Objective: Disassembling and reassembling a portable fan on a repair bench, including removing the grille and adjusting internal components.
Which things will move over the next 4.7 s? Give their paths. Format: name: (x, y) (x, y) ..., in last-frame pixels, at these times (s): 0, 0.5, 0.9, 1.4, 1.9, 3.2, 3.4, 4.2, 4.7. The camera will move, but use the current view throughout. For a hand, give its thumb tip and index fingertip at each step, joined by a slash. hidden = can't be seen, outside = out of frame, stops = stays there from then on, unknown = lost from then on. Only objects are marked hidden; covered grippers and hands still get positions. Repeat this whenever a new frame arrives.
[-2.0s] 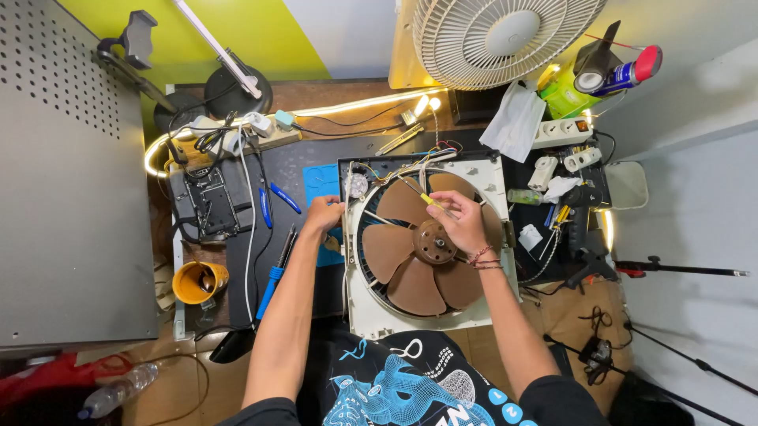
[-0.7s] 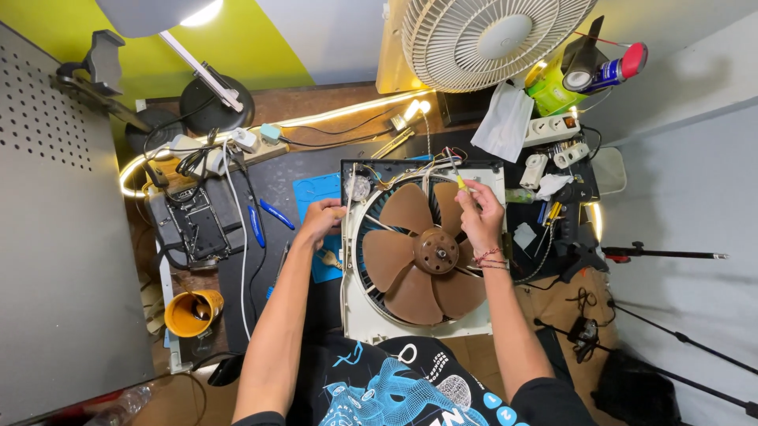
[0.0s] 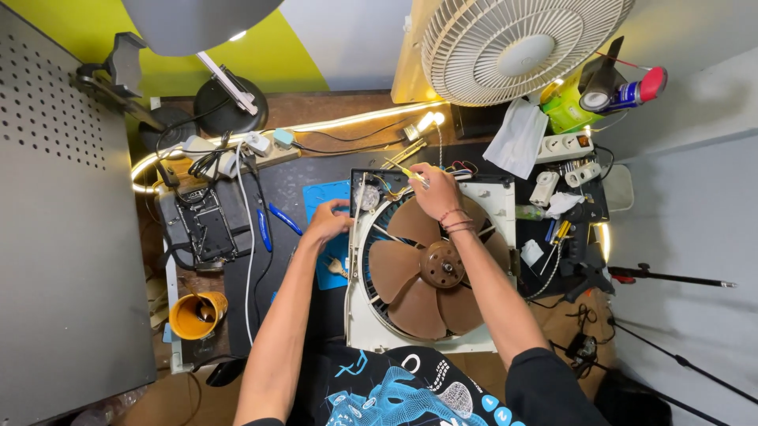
yellow-handled screwdriver: (410, 174) (378, 144) (369, 146) (478, 160) (462, 169) (493, 183) stops
left hand: (351, 222)/(349, 204) (341, 211)/(342, 199) (347, 213)/(347, 205) (392, 177)/(394, 164) (429, 196)/(433, 186) (429, 192)/(439, 184) (432, 191)/(439, 187) (434, 197)/(446, 181) (429, 192)/(441, 175)
right hand: (409, 180)/(410, 171) (376, 149)/(380, 149) (369, 157)/(371, 155) (469, 169)/(468, 161) (456, 179)/(457, 174) (493, 189)/(489, 180) stops

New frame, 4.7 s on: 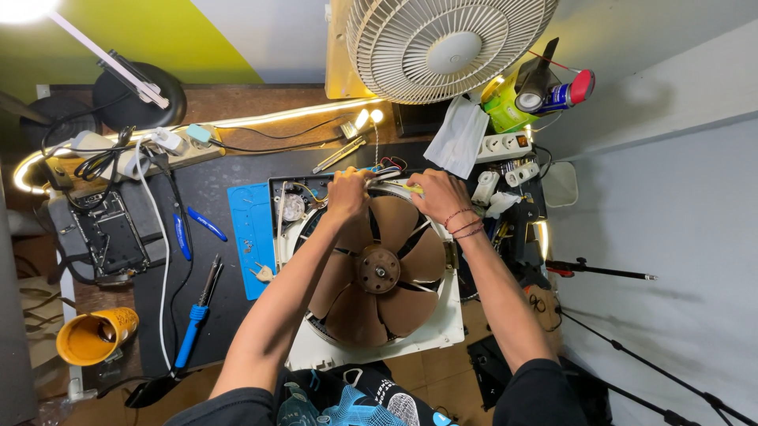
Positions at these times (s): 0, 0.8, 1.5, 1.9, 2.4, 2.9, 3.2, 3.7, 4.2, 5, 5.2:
yellow-handled screwdriver: (413, 188) hidden hidden hidden hidden hidden (391, 172) hidden hidden hidden (388, 168)
left hand: (362, 196)/(374, 177) (348, 195)/(363, 181) (349, 194)/(363, 184) (350, 195)/(362, 185) (364, 197)/(378, 180) (364, 194)/(370, 174) (359, 186)/(368, 174) (351, 189)/(352, 172) stops
right hand: (414, 194)/(411, 189) (398, 171)/(394, 174) (390, 176)/(393, 166) (389, 173)/(393, 168) (394, 172)/(400, 168) (392, 169)/(401, 167) (402, 174)/(397, 164) (392, 173)/(403, 168) (382, 167)/(394, 162) (385, 160)/(394, 160) (399, 171)/(395, 166)

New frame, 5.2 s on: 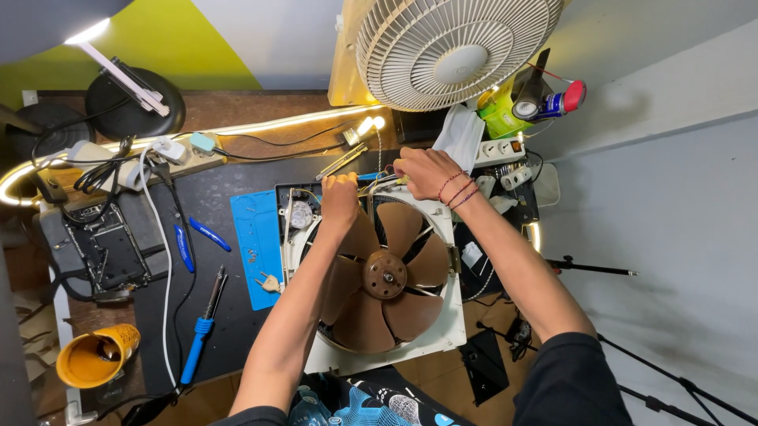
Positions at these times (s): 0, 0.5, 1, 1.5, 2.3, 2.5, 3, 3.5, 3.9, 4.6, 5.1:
right hand: (410, 182)/(405, 177) (402, 175)/(408, 175) (405, 192)/(409, 185) (413, 186)/(412, 182) (404, 183)/(408, 179) (404, 186)/(410, 179) (405, 185)/(410, 187) (411, 189)/(410, 192) (404, 191)/(401, 185) (407, 190)/(406, 195) (404, 191)/(401, 184)

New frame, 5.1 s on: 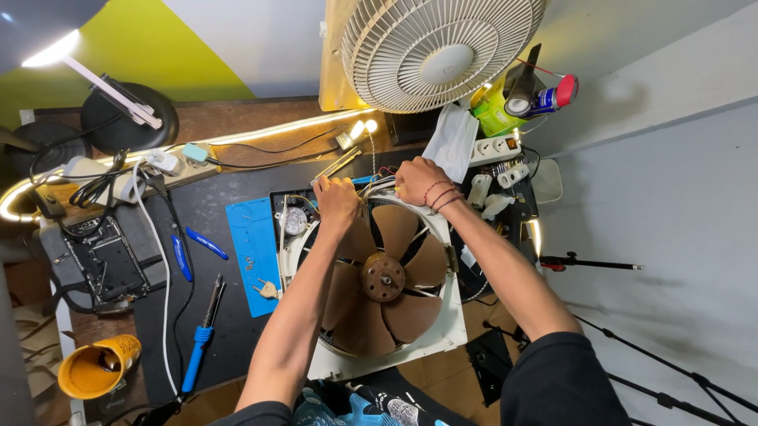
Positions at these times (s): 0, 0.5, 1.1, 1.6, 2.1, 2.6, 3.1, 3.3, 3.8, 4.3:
yellow-handled screwdriver: hidden (356, 186) (238, 224) (263, 230) stops
white fan power cord with plug: hidden hidden (270, 341) (278, 306) (284, 359) (278, 395) (291, 417) (295, 419) (305, 413) (305, 414)
left hand: (347, 188)/(346, 192) (306, 194)/(312, 179) (232, 250)/(231, 222) (275, 282)/(270, 284) (281, 338)/(276, 340) (284, 354)/(277, 354) (287, 356)/(278, 347) (288, 357)/(283, 354) (306, 382)/(308, 372) (299, 385)/(302, 383)
right hand: (397, 193)/(395, 186) (349, 197)/(342, 187) (243, 273)/(241, 249) (325, 288)/(323, 265) (309, 334)/(299, 316) (306, 404)/(300, 395) outside outside/(310, 424) (323, 414)/(326, 404) (324, 406)/(329, 394)

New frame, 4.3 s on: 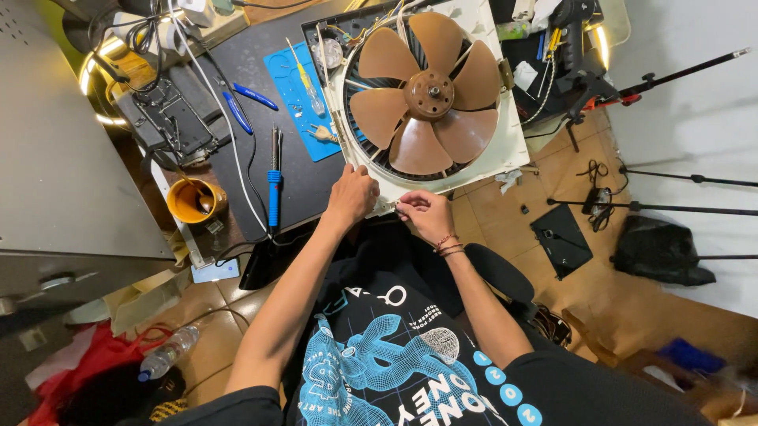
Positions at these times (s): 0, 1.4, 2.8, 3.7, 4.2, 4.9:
white fan power cord with plug: (381, 201) (393, 197) (401, 202) stops
left hand: (371, 198)/(374, 197) (387, 200)/(385, 200) (397, 201)/(392, 204) (399, 195)/(397, 195) stops

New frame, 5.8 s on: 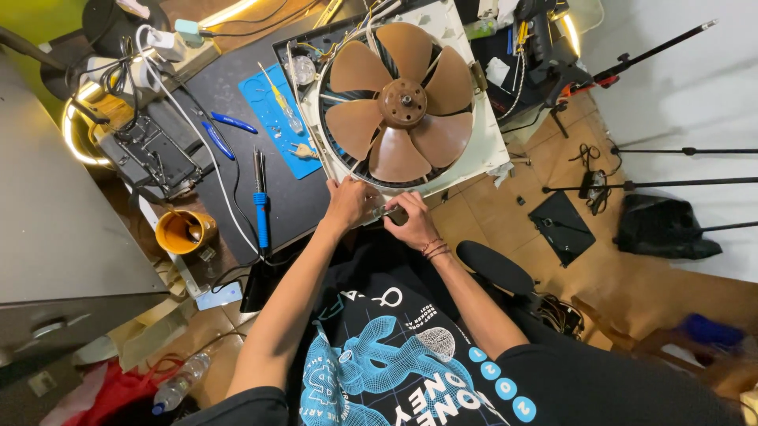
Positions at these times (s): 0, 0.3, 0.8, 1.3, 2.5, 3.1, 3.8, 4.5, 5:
white fan power cord with plug: (379, 212) (380, 204) (338, 158) (338, 158) (338, 158) (338, 158) hidden hidden hidden
left hand: (373, 205)/(372, 208) (375, 199)/(376, 194) (429, 158)/(428, 155) (509, 62)/(508, 57) (502, 37)/(502, 29) (384, 101)/(384, 93) outside outside outside
right hand: (385, 218)/(388, 210) (390, 215)/(391, 207) (451, 156)/(451, 150) (525, 47)/(525, 44) (525, 40)/(525, 37) (440, 73)/(439, 70) outside outside outside

